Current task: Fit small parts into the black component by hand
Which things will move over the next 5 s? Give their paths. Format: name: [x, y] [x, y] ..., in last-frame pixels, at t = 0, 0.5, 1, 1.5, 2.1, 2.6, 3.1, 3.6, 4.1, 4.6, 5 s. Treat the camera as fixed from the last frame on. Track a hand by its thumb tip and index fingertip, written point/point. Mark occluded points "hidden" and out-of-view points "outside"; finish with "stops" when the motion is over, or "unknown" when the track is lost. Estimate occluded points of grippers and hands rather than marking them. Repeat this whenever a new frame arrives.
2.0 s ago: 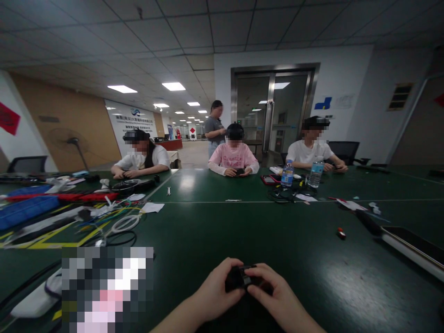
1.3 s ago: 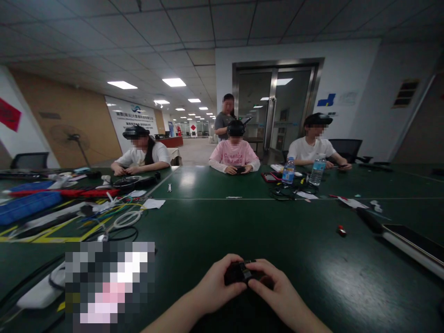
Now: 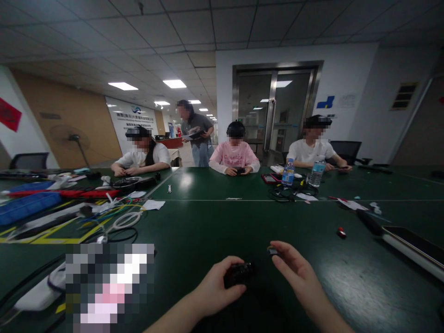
small dark gray part: [273, 251] [281, 247] [285, 245] [280, 249] [249, 275] stops
right hand: [271, 256]/[268, 245] [280, 251]/[277, 241] [284, 249]/[281, 239] [279, 252]/[276, 244] [251, 282]/[246, 273] [252, 288]/[245, 278] [253, 289]/[245, 276] [253, 293]/[245, 276] [253, 287]/[246, 277] [254, 286]/[247, 265] [254, 286]/[247, 267]

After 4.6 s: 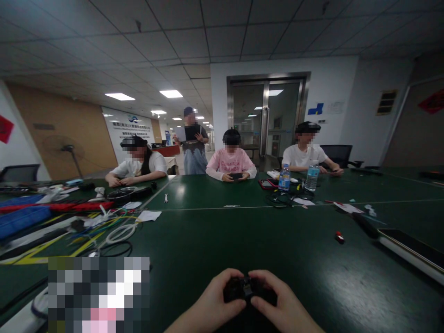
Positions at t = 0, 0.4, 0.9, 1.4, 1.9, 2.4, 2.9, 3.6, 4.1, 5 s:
black plastic component: [239, 290] [240, 289] [240, 289] [241, 290] [241, 290] [241, 287] [240, 288] [240, 282] [243, 271] [242, 277]
small dark gray part: [247, 289] [247, 289] [248, 289] [248, 290] [247, 290] [248, 286] [247, 287] [249, 283] [248, 271] [245, 276]
left hand: [241, 307]/[245, 281] [241, 308]/[246, 281] [241, 307]/[245, 281] [241, 308]/[245, 279] [239, 305]/[245, 282] [241, 306]/[244, 276] [242, 304]/[247, 281] [243, 301]/[245, 273] [233, 253]/[243, 263] [234, 258]/[249, 256]
right hand: [254, 299]/[247, 276] [254, 300]/[246, 279] [253, 302]/[245, 284] [255, 302]/[246, 282] [257, 302]/[247, 280] [255, 294]/[248, 277] [255, 298]/[247, 277] [256, 290]/[249, 266] [253, 279]/[248, 260] [254, 284]/[247, 267]

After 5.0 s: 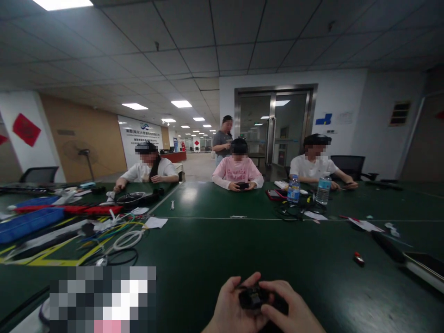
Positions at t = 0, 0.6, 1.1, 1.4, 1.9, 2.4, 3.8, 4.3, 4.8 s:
left hand: [242, 276]/[259, 274] [247, 282]/[261, 279] [245, 278]/[261, 279] [247, 283]/[261, 279] [250, 285]/[259, 280] [248, 284]/[259, 281] [244, 269]/[267, 291] [246, 276]/[264, 287] unknown
right hand: [266, 308]/[257, 287] [268, 313]/[257, 291] [267, 317]/[256, 293] [266, 318]/[253, 291] [263, 317]/[252, 301] [263, 319]/[251, 300] [269, 304]/[260, 289] stops

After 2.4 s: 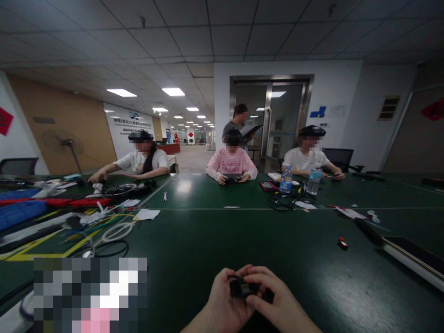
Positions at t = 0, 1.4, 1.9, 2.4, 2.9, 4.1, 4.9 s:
black plastic component: [241, 288] [246, 278] stops
small dark gray part: [246, 289] [253, 279] [250, 279] [252, 278] [252, 279] [252, 278] [281, 254]
left hand: [239, 269]/[250, 266] [236, 256]/[257, 275] [237, 262]/[254, 272] unknown
right hand: [253, 300]/[242, 283] [258, 287]/[251, 273] [256, 287]/[248, 274] [256, 286]/[249, 274] [254, 287]/[248, 276] [256, 283]/[248, 273] [284, 256]/[281, 248]

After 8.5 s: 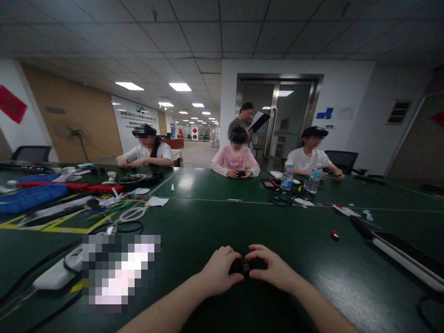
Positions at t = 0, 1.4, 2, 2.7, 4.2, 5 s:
small dark gray part: [246, 267] [245, 270] [244, 269] [247, 265] [269, 243] [246, 268]
right hand: [251, 275]/[245, 260] [250, 279]/[243, 266] [248, 276]/[243, 266] [251, 268]/[245, 261] [267, 246]/[265, 240] [249, 276]/[242, 266]

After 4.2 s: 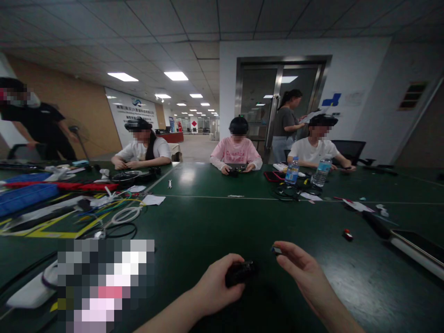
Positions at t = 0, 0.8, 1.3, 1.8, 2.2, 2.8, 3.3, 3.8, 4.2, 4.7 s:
small dark gray part: [277, 250] [250, 276] [248, 274] [249, 275] [246, 275] [246, 275] [246, 273] [246, 277] [249, 274] [250, 277]
left hand: [241, 289]/[247, 265] [243, 291]/[247, 269] [240, 287]/[245, 266] [240, 287]/[245, 266] [240, 287]/[246, 267] [242, 294]/[248, 267] [243, 290]/[246, 267] [242, 296]/[246, 265] [241, 288]/[245, 263] [241, 293]/[243, 255]
right hand: [275, 254]/[272, 244] [254, 286]/[246, 275] [249, 282]/[245, 271] [250, 286]/[245, 273] [249, 274]/[247, 275] [244, 278]/[243, 269] [247, 284]/[245, 263] [244, 275]/[242, 272] [251, 267]/[246, 268] [250, 270]/[246, 268]

